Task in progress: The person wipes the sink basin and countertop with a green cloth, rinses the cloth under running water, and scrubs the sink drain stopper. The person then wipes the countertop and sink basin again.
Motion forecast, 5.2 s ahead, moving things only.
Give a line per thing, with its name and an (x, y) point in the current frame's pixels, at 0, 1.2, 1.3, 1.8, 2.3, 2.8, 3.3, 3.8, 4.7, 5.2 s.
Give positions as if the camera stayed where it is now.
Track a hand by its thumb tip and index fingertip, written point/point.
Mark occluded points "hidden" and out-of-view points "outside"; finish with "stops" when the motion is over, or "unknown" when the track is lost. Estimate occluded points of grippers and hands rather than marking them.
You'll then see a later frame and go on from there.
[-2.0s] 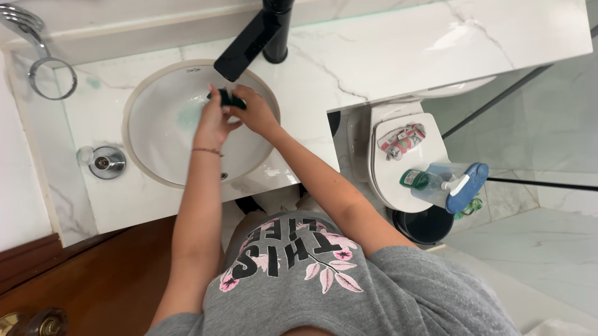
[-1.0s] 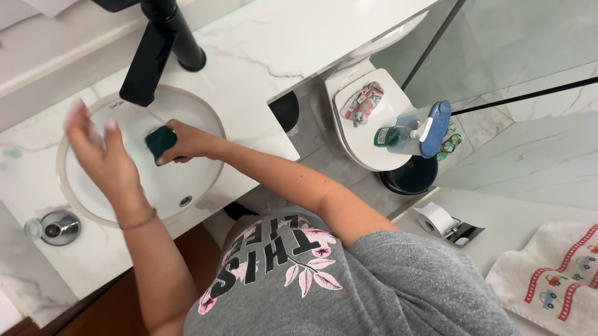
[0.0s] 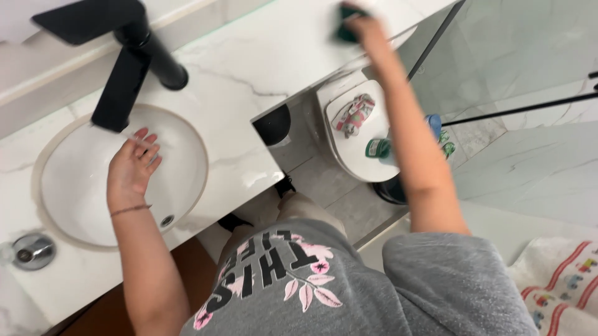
green scouring cloth: (347, 24) outside outside outside (231, 18) (186, 41) hidden hidden (67, 130) (157, 131)
left hand: (134, 138)/(144, 130) (136, 132)/(143, 125) (129, 135)/(135, 128) (128, 145)/(136, 137) (127, 143)/(131, 137) (122, 151)/(130, 137) (112, 134)/(108, 117) (136, 71)/(139, 50) (75, 140)/(72, 122) (148, 122)/(152, 115)
right hand: (352, 21)/(351, 13) outside outside outside (229, 41)/(224, 17) (204, 50)/(188, 37) (186, 46)/(176, 44) (194, 50)/(181, 45) (128, 112)/(123, 121) (149, 128)/(153, 112)

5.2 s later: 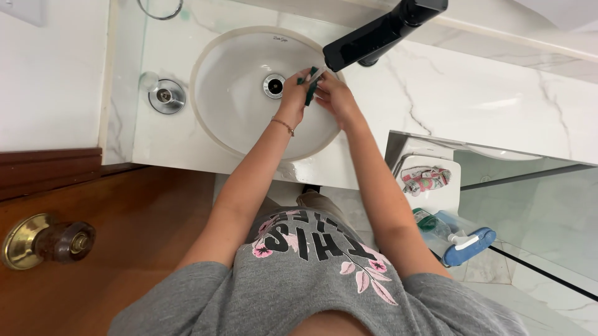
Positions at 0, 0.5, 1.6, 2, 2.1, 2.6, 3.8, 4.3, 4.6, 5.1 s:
green scouring cloth: (311, 86) (320, 82) (260, 97) (183, 33) (163, 27) (216, 6) (330, 90) (306, 95) (295, 86) (400, 57)
black faucet lever handle: (428, 6) (416, 13) outside stops
left hand: (310, 74)/(316, 70) (324, 69)/(323, 80) (257, 90)/(243, 69) (234, 101)/(226, 87) (230, 103)/(227, 89) (225, 99)/(228, 85) (266, 99)/(268, 86) (304, 90)/(307, 85) (293, 75)/(295, 70) (295, 94)/(299, 79)
right hand: (318, 80)/(320, 69) (383, 35)/(419, 18) (261, 92)/(271, 76) (194, 51)/(179, 37) (176, 46)/(161, 29) (228, 15)/(226, 6) (340, 97)/(334, 89) (329, 100)/(325, 90) (384, 79)/(384, 74) (392, 79)/(396, 66)

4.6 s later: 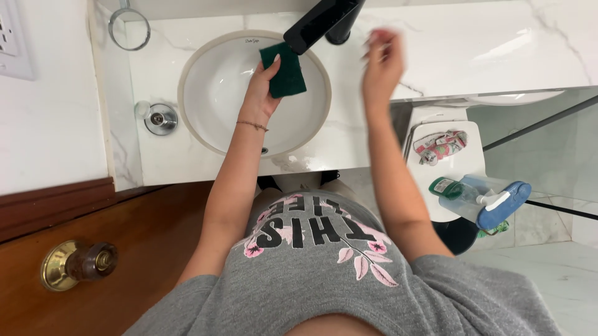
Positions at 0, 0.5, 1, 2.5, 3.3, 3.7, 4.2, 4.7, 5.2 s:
green scouring cloth: (283, 70) (387, 11) (332, 64) (591, 81) outside (583, 43) (489, 24) (482, 25) (555, 75)
left hand: (277, 59)/(281, 54) (284, 78)/(285, 62) (262, 88)/(264, 74) (194, 66)/(189, 63) (294, 190)/(289, 191) (207, 73)/(204, 63) (243, 66)/(242, 57) (257, 60)/(255, 48) (303, 38)/(299, 24)
right hand: (370, 37)/(369, 31) (383, 37)/(385, 23) (342, 80)/(334, 61) (579, 84)/outside (594, 65)/(594, 56) (568, 42)/(575, 41) (470, 39)/(496, 24) (480, 35)/(479, 29) (544, 81)/(564, 66)

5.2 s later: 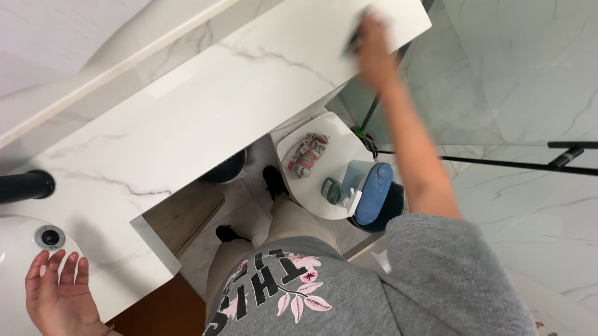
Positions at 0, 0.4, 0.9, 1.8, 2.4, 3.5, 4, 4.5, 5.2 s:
green scouring cloth: (359, 34) (337, 40) (160, 119) (117, 131) (271, 68) (91, 235) (84, 227) (112, 228) (115, 219)
left hand: (48, 268)/(40, 253) (57, 267)/(50, 253) (76, 273)/(70, 261) (79, 292)/(78, 278) (77, 317)/(74, 303) outside (62, 268)/(68, 251) (108, 224)/(103, 205) (76, 221)/(97, 204)
right hand: (357, 45)/(359, 21) (335, 48)/(333, 30) (171, 128)/(167, 100) (129, 148)/(121, 136) (273, 89)/(263, 65) (62, 230)/(74, 219) (73, 221)/(89, 223) (94, 241)/(98, 218) (96, 215)/(91, 211)

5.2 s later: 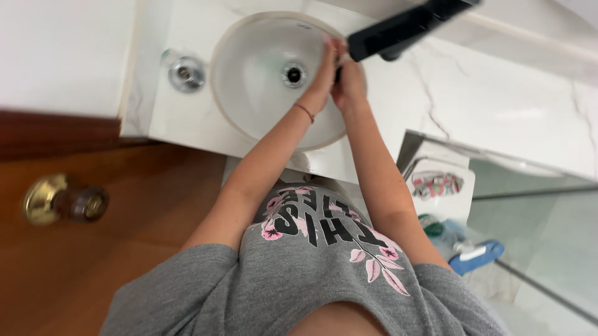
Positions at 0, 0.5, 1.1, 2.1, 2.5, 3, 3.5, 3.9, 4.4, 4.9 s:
green scouring cloth: (338, 73) (329, 76) (318, 79) hidden hidden hidden (346, 78) (373, 64) (413, 44) (413, 44)
small clear plastic ring: (170, 58) (222, 52) (281, 45) (329, 50) (326, 44) (325, 51) (330, 51) (329, 41) (324, 45) (307, 48)
left hand: (330, 43)/(341, 49) (202, 54)/(186, 43) (285, 48)/(287, 42) (317, 56)/(318, 65) (315, 46)/(316, 71) (314, 51)/(315, 69) (316, 59)/(323, 53) (328, 44)/(333, 54) (314, 51)/(321, 41) (308, 49)/(310, 54)
right hand: (342, 57)/(334, 48) (320, 47)/(308, 58) (316, 51)/(309, 50) (330, 58)/(321, 69) (321, 42)/(317, 67) (326, 59)/(320, 71) (339, 58)/(334, 52) (364, 57)/(367, 48) (373, 55)/(378, 42) (316, 50)/(310, 55)

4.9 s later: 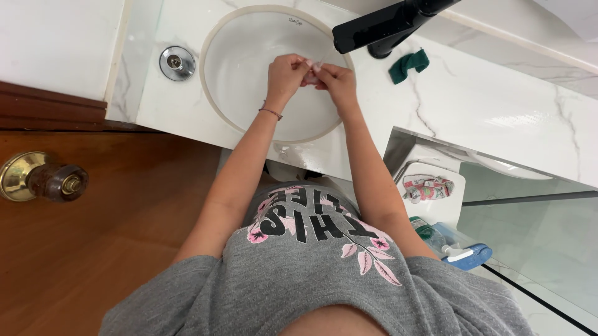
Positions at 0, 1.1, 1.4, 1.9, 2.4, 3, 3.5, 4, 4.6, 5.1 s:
chrome drain stopper: (177, 63) (177, 63) (177, 63) (177, 63) (219, 57) (328, 75) (328, 71) (320, 70) (315, 64) (313, 73)
left hand: (309, 64)/(311, 68) (306, 63)/(310, 65) (314, 76)/(318, 73) (209, 73)/(200, 54) (230, 68)/(224, 45) (322, 62)/(322, 65) (318, 84)/(330, 51) (310, 62)/(315, 56) (306, 62)/(309, 60) (316, 54)/(314, 62)
right hand: (317, 66)/(311, 69) (320, 69)/(318, 63) (315, 62)/(316, 60) (317, 63)/(313, 62) (327, 63)/(317, 68) (335, 71)/(329, 68) (337, 69)/(330, 67) (331, 64)/(327, 66) (322, 70)/(323, 65) (318, 67)/(321, 69)

